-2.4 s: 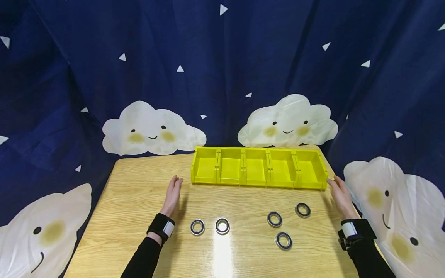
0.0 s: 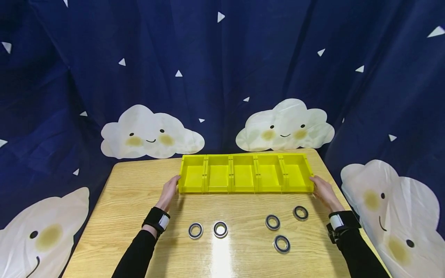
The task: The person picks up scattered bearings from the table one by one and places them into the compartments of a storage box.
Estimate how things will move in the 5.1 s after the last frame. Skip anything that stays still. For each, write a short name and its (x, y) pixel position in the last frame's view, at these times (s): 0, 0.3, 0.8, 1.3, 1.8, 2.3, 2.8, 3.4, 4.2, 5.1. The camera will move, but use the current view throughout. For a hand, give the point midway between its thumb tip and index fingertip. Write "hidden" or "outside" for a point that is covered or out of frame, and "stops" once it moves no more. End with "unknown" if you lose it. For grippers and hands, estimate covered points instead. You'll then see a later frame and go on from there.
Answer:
yellow five-compartment storage box: (244, 173) (239, 176) (234, 179) (230, 182) (227, 186) stops
left hand: (182, 175) (176, 178) (169, 185) (162, 189) (156, 194) (154, 197) (156, 198) (169, 192) (184, 184) (189, 185)
right hand: (315, 175) (310, 177) (305, 178) (302, 181) (300, 185) (300, 187) (302, 187) (303, 198) (299, 216) (299, 216)

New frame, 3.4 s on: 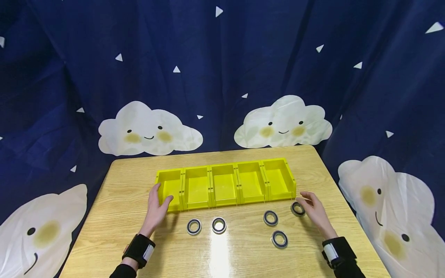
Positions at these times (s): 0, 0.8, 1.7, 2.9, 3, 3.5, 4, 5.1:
black and silver ring bearing: (298, 208) (298, 208) (297, 209) (295, 201) (295, 200) (293, 195) (290, 190) (287, 186)
left hand: (168, 189) (182, 181) (187, 182) stops
right hand: (301, 195) (297, 212) (297, 212) (294, 205) (294, 204) (292, 198) (289, 194) (286, 189)

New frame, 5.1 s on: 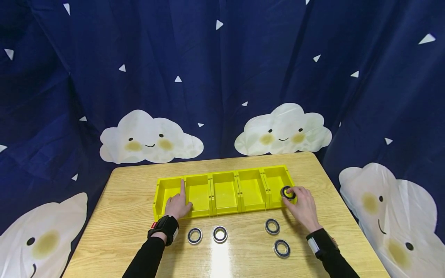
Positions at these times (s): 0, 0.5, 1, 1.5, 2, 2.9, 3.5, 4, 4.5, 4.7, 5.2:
right hand: (287, 196) (285, 196) (284, 197) (284, 198) (284, 199) (282, 200) (281, 200) (281, 200) (281, 199) (280, 197) (278, 192)

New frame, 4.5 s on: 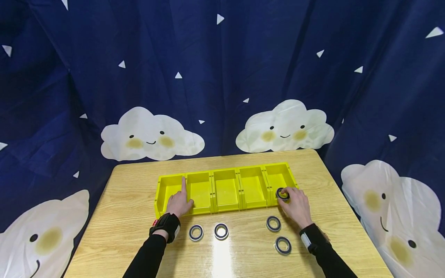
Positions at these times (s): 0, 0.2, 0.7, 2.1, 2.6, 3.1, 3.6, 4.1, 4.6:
left hand: (190, 189) (190, 189) (190, 188) (193, 183) (209, 183) (216, 184) unknown
right hand: (282, 196) (281, 195) (279, 190) (292, 201) (283, 215) (275, 228) (274, 231) (273, 230) (272, 228)

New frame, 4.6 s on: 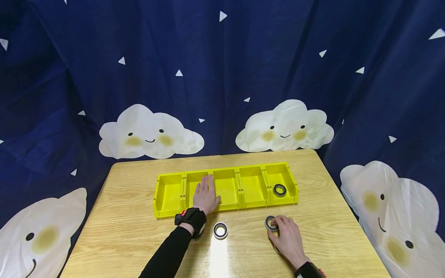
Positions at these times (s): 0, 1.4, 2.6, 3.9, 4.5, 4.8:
black and silver ring bearing: (273, 223) (272, 220) (266, 212) (264, 208) stops
right hand: (272, 228) (271, 223) (266, 214) (263, 212) stops

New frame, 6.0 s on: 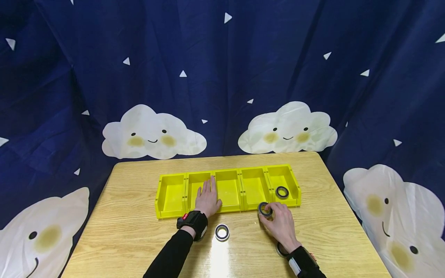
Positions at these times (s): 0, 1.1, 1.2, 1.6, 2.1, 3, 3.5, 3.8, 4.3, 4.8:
black and silver ring bearing: (265, 209) (264, 211) (265, 211) (264, 211) (264, 211) (264, 209) (263, 206) (261, 201) (257, 190) (256, 189)
right hand: (265, 214) (264, 215) (264, 215) (264, 214) (264, 215) (264, 213) (263, 209) (260, 203) (257, 191) (257, 190)

